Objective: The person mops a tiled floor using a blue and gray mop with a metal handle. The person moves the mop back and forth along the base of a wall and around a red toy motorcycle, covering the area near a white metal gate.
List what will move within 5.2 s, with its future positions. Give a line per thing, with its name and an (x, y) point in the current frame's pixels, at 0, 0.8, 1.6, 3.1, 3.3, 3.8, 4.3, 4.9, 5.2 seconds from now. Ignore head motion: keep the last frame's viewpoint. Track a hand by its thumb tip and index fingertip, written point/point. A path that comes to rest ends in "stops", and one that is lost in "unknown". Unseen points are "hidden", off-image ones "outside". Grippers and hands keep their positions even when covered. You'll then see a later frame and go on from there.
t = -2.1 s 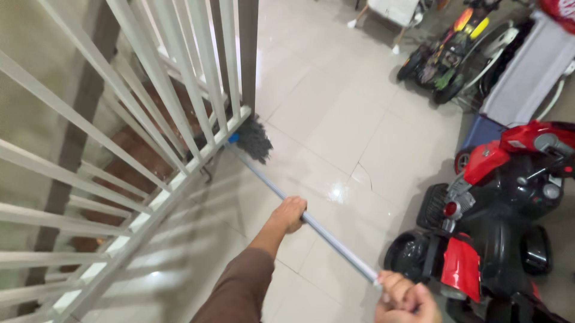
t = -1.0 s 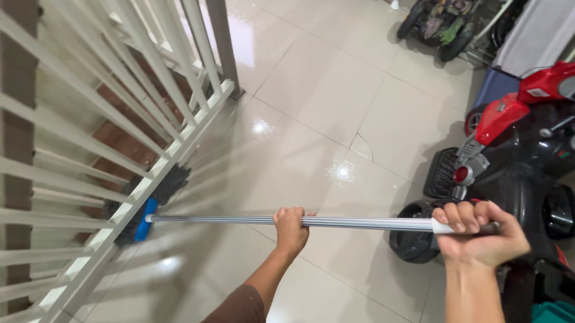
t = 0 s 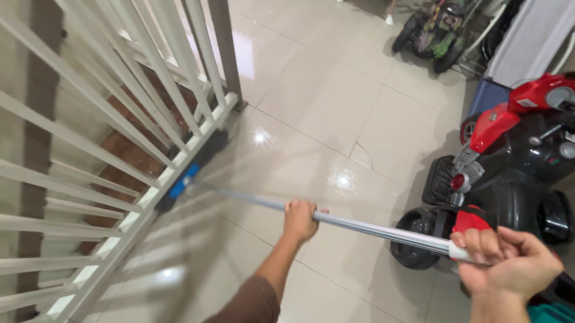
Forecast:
blue and gray mop with metal handle: (272, 205) (274, 187) (482, 275) (484, 233) (494, 211) (532, 289) outside outside outside
left hand: (326, 210)/(313, 217) (323, 197)/(311, 201) outside/(489, 318) (457, 262)/(473, 244) (420, 256)/(441, 225) (452, 303)/(483, 272) outside outside outside
right hand: (508, 228)/(516, 260) (511, 250)/(505, 282) outside (546, 316)/(518, 310) (490, 255)/(471, 257) outside unknown

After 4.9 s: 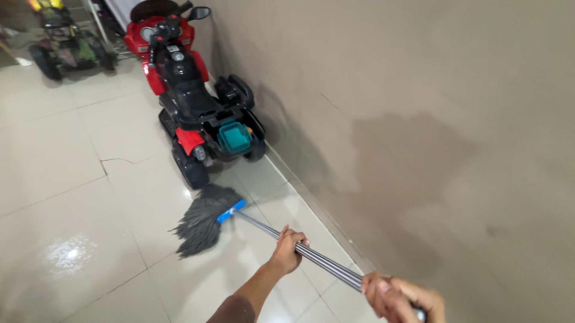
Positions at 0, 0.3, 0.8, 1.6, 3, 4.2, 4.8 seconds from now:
blue and gray mop with metal handle: (268, 230) (258, 194) (270, 199) (371, 266) (307, 227) (293, 243) (283, 222)
left hand: (302, 247)/(306, 246) (282, 224)/(284, 220) (281, 226)/(276, 209) (376, 276)/(361, 280) (326, 249)/(310, 248) (329, 273)/(325, 274) (293, 243)/(288, 225)
right hand: (387, 285)/(397, 316) (333, 262)/(334, 276) (318, 256)/(317, 269) outside (409, 301)/(409, 316) unknown

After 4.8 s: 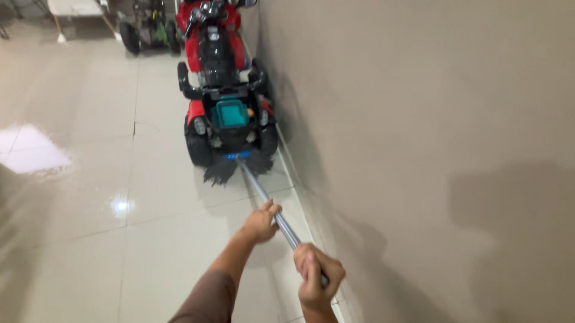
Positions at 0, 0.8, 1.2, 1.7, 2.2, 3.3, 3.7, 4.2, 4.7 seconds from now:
blue and gray mop with metal handle: (262, 195) (370, 322) (335, 249) (301, 192) (325, 205) (407, 275) (332, 183) (320, 167) (388, 272)
left hand: (278, 225)/(280, 208) outside (356, 303)/(354, 297) (319, 238)/(319, 233) (337, 251)/(334, 246) (420, 316)/(411, 307) (351, 227)/(346, 221) (333, 209)/(331, 205) (427, 322)/(412, 316)
right hand: (312, 254)/(313, 274) outside outside (382, 293)/(377, 303) (424, 309)/(407, 317) outside (424, 242)/(429, 260) (404, 217)/(403, 237) outside

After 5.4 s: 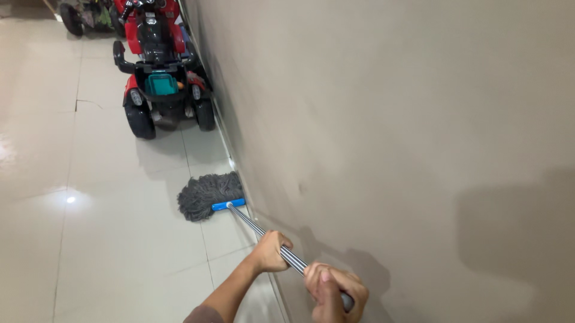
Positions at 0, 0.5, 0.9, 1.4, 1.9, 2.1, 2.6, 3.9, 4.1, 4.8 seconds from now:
blue and gray mop with metal handle: (255, 228) (204, 144) (192, 126) (225, 193) (284, 289) (285, 283) (221, 209) (183, 224) (185, 254) (140, 238)
left hand: (286, 261)/(280, 256) (226, 182)/(222, 179) (217, 162)/(214, 159) (253, 229)/(251, 224) (331, 311)/(325, 312) (327, 309)/(320, 309) (246, 248)/(241, 243) (235, 258)/(228, 251) (247, 279)/(240, 276) (211, 256)/(209, 250)
right hand: (326, 276)/(324, 297) (230, 163)/(228, 177) (221, 137)/(219, 151) (278, 233)/(277, 248) outside outside (281, 270)/(275, 281) (233, 276)/(234, 304) (260, 311)/outside (262, 246)/(261, 266)

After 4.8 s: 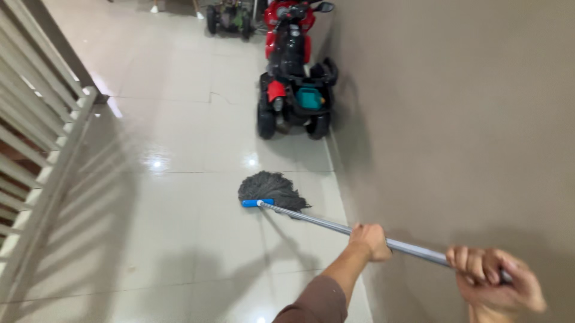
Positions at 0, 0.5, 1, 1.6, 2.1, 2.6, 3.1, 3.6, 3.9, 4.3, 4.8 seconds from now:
blue and gray mop with metal handle: (332, 226) (175, 176) (107, 191) (239, 204) (394, 214) (366, 215) (214, 169) (94, 198) (117, 198) (252, 188) (381, 198)
left hand: (386, 256)/(378, 250) (225, 184)/(224, 184) (161, 195)/(160, 192) (286, 211)/(281, 205) (453, 234)/(440, 221) (425, 229)/(415, 227) (258, 173)/(254, 172) (145, 207)/(140, 207) (167, 203)/(162, 205) (281, 188)/(277, 189) (408, 208)/(400, 206)
right hand: (515, 265)/(497, 281) (260, 154)/(259, 165) (195, 157)/(195, 168) (361, 185)/(358, 197) outside outside (326, 121)/(327, 134) (193, 163)/(195, 174) (222, 161)/(223, 173) (375, 140)/(371, 157) (571, 174)/(560, 194)

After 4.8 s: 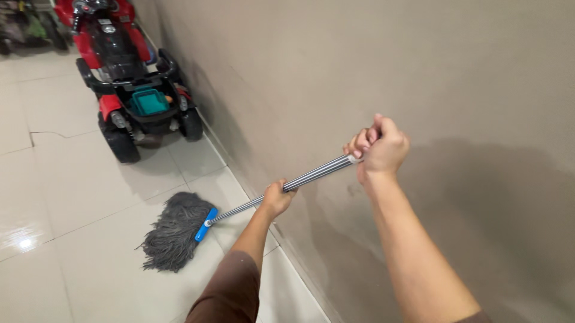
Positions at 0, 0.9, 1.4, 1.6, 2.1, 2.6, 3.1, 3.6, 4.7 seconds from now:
blue and gray mop with metal handle: (254, 202) outside outside outside (211, 253) (330, 216) (256, 228) outside (225, 282)
left hand: (296, 189)/(290, 190) (94, 243)/(87, 250) outside outside (256, 217)/(251, 216) (375, 193)/(368, 191) (307, 190)/(301, 193) (57, 295)/(57, 296) (270, 232)/(267, 233)
right hand: (381, 116)/(380, 139) (109, 140)/(118, 161) outside outside (334, 138)/(346, 160) (514, 104)/(523, 129) (404, 65)/(406, 93) (44, 192)/(65, 208) (336, 141)/(352, 158)

